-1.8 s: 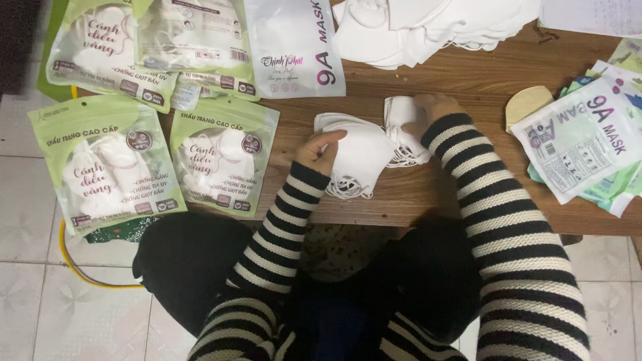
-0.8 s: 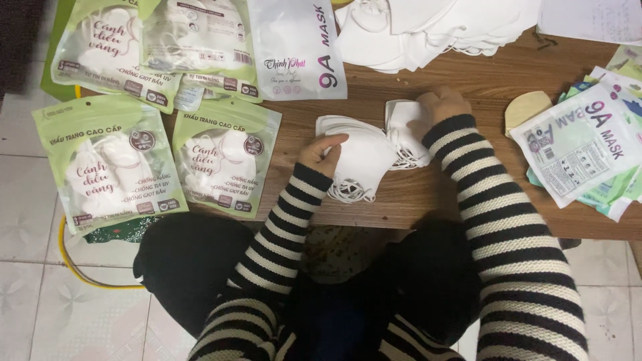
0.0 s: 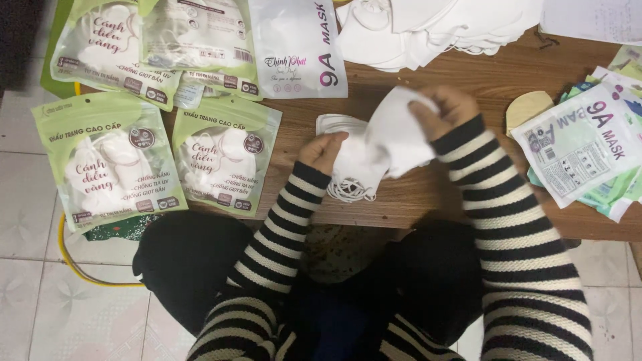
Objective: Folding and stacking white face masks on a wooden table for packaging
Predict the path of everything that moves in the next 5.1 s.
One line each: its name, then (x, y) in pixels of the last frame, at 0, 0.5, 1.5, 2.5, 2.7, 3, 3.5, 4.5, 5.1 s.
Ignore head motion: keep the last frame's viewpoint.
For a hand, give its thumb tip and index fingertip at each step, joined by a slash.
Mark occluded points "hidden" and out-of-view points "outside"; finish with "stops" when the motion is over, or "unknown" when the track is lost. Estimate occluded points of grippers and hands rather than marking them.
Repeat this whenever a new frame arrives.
white face mask: (403, 130) (361, 163) (355, 142) (366, 155) (366, 155) (366, 155) (366, 154) (355, 153) hidden
white face mask: hidden (412, 125) (412, 125) (412, 125) (410, 129) (410, 128) (411, 129) (404, 126) (372, 160)
left hand: (336, 142)/(345, 137) (344, 142)/(347, 139) (321, 129)/(329, 121) (340, 137)/(349, 135) (340, 137)/(349, 135) (338, 138)/(349, 135) (339, 138)/(348, 136) (333, 135)/(346, 133) (343, 136)/(357, 134)
right hand: (411, 105)/(412, 98) (355, 139)/(359, 130) (407, 132)/(422, 107) (415, 125)/(421, 108) (417, 120)/(423, 102) (423, 114)/(429, 104) (424, 113)/(429, 101) (416, 103)/(419, 96) (368, 141)/(371, 137)

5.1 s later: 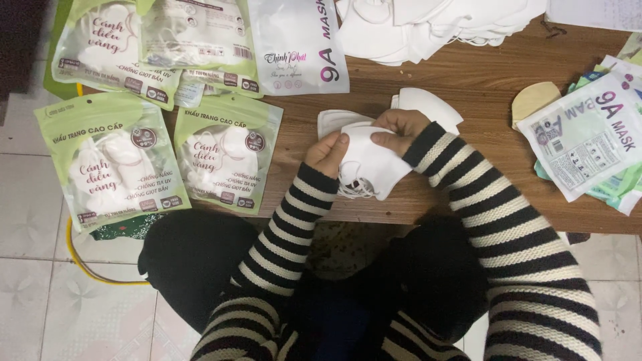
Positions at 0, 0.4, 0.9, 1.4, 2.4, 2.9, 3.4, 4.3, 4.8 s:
white face mask: (373, 158) (372, 160) (372, 152) (371, 154) (370, 154) (369, 156) (369, 156) (354, 154) hidden
white face mask: (429, 108) (429, 108) (429, 108) (429, 108) (429, 108) (415, 120) (415, 126) (397, 150) (355, 150)
right hand: (370, 138)/(374, 134) (366, 141)/(370, 136) (410, 113)/(417, 98) (411, 125)/(425, 95) (407, 125)/(429, 87) (409, 125)/(428, 93) (416, 124)/(419, 115) (395, 143)/(396, 135) (360, 157)/(364, 153)

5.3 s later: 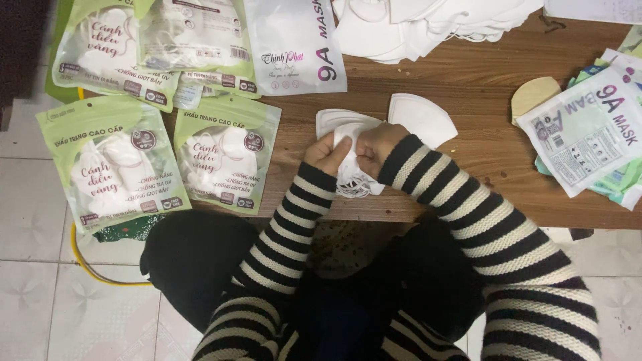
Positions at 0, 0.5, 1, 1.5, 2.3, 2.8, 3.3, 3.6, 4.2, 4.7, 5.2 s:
white face mask: (351, 150) (366, 148) (366, 151) (365, 152) (367, 153) (367, 152) (364, 150) (357, 156) hidden hidden hidden
white face mask: (422, 117) (422, 117) (422, 117) (422, 117) (422, 117) (407, 128) (408, 114) (386, 134) (365, 153) (356, 148) (346, 145)
left hand: (350, 135)/(356, 139) (337, 131)/(346, 128) (338, 135)/(346, 131) (341, 136)/(348, 133) (339, 135)/(347, 134) (340, 135)/(346, 132) (339, 139)/(334, 117) (339, 138)/(348, 127) (341, 133)/(348, 132) (330, 128)/(336, 120) (319, 131)/(321, 111)
right hand: (361, 159)/(362, 155) (414, 121)/(422, 109) (410, 125)/(426, 95) (411, 124)/(424, 99) (409, 128)/(422, 107) (408, 128)/(420, 113) (433, 85)/(444, 72) (403, 115)/(411, 102) (359, 142)/(363, 125) (410, 128)/(420, 100) (404, 129)/(420, 98)

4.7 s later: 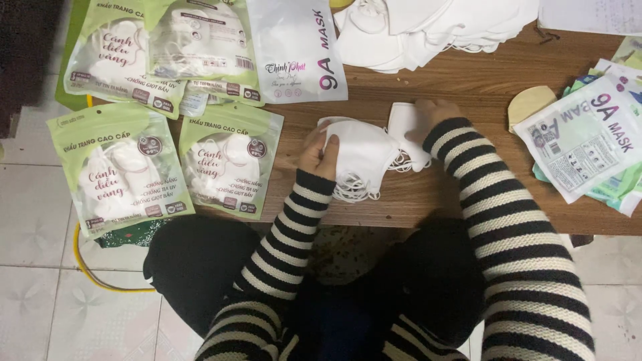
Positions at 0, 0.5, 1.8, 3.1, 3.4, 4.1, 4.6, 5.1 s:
white face mask: (406, 129) (406, 129) (406, 133) (406, 134) (411, 119) (367, 163) (362, 166) (361, 158)
left hand: (332, 135)/(338, 128) (322, 138)/(324, 119) (329, 136)/(340, 130) (330, 137)/(341, 132) (332, 136)/(342, 131) (330, 134)/(342, 132) (338, 137)/(352, 137) (338, 136)/(350, 134)
right hand: (410, 135)/(420, 108) (405, 137)/(420, 106) (419, 113)/(419, 106) (424, 120)/(423, 111) (441, 84)/(442, 79) (371, 134)/(369, 129) (361, 138)/(360, 136) (374, 124)/(372, 125)

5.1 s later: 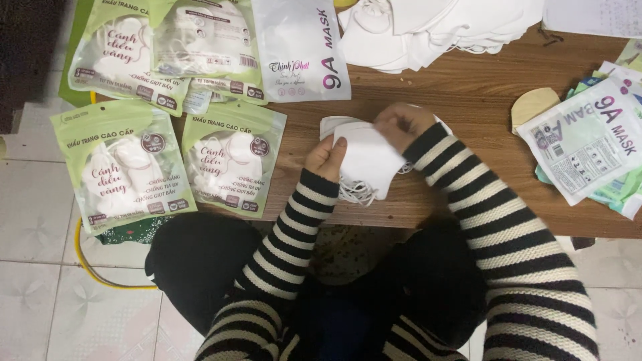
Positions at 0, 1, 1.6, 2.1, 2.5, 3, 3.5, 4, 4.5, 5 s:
white face mask: (419, 128) (419, 128) (419, 128) (408, 134) (409, 124) (414, 115) (370, 158) (369, 161) (372, 160) (374, 161)
white face mask: hidden hidden hidden hidden hidden hidden (420, 122) (420, 122) (420, 122) (409, 132)
left hand: (341, 135)/(353, 134) (340, 137)/(352, 135) (339, 139)/(350, 136) (341, 138)/(353, 138) (340, 138)/(351, 137) (342, 137)/(355, 139) (336, 134)/(352, 140) (344, 137)/(354, 136) (341, 144)/(339, 121) (348, 148)/(354, 138)
right hand: (377, 124)/(376, 125) (412, 127)/(421, 106) (415, 124)/(420, 113) (413, 127)/(419, 110) (428, 97)/(431, 93) (428, 84)/(435, 79) (369, 134)/(372, 130) (366, 131)/(369, 126) (416, 133)/(425, 110) (426, 120)/(426, 107)

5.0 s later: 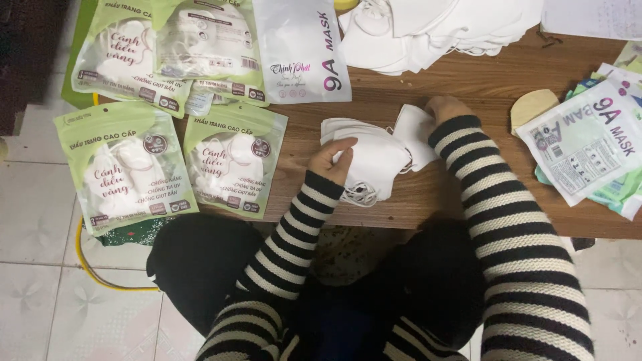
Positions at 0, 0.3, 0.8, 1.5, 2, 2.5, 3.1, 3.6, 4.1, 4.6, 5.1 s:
white face mask: (413, 133) (414, 129) (412, 134) (407, 103) (383, 173) (372, 159) (366, 153) (358, 148) hidden hidden hidden
white face mask: hidden hidden hidden (427, 132) (427, 132) (416, 125) (420, 122) (410, 134) (376, 160) (357, 145) (320, 121)
left hand: (350, 149)/(356, 140) (350, 149)/(356, 140) (351, 149)/(357, 140) (351, 149)/(357, 142) (351, 145)/(357, 147) (332, 139)/(333, 126) (322, 132)/(332, 125) (320, 131)/(333, 125) (341, 137)/(358, 136) (321, 130)/(322, 123) (280, 123)/(286, 110)
right hand: (427, 122)/(427, 108) (428, 108)/(427, 99) (416, 129)/(426, 108) (450, 77)/(453, 81) (364, 152)/(369, 143) (416, 130)/(433, 107) (430, 112)/(437, 107) (410, 106)/(416, 103) (367, 141)/(373, 139) (380, 114)/(381, 112) (352, 166)/(351, 132)

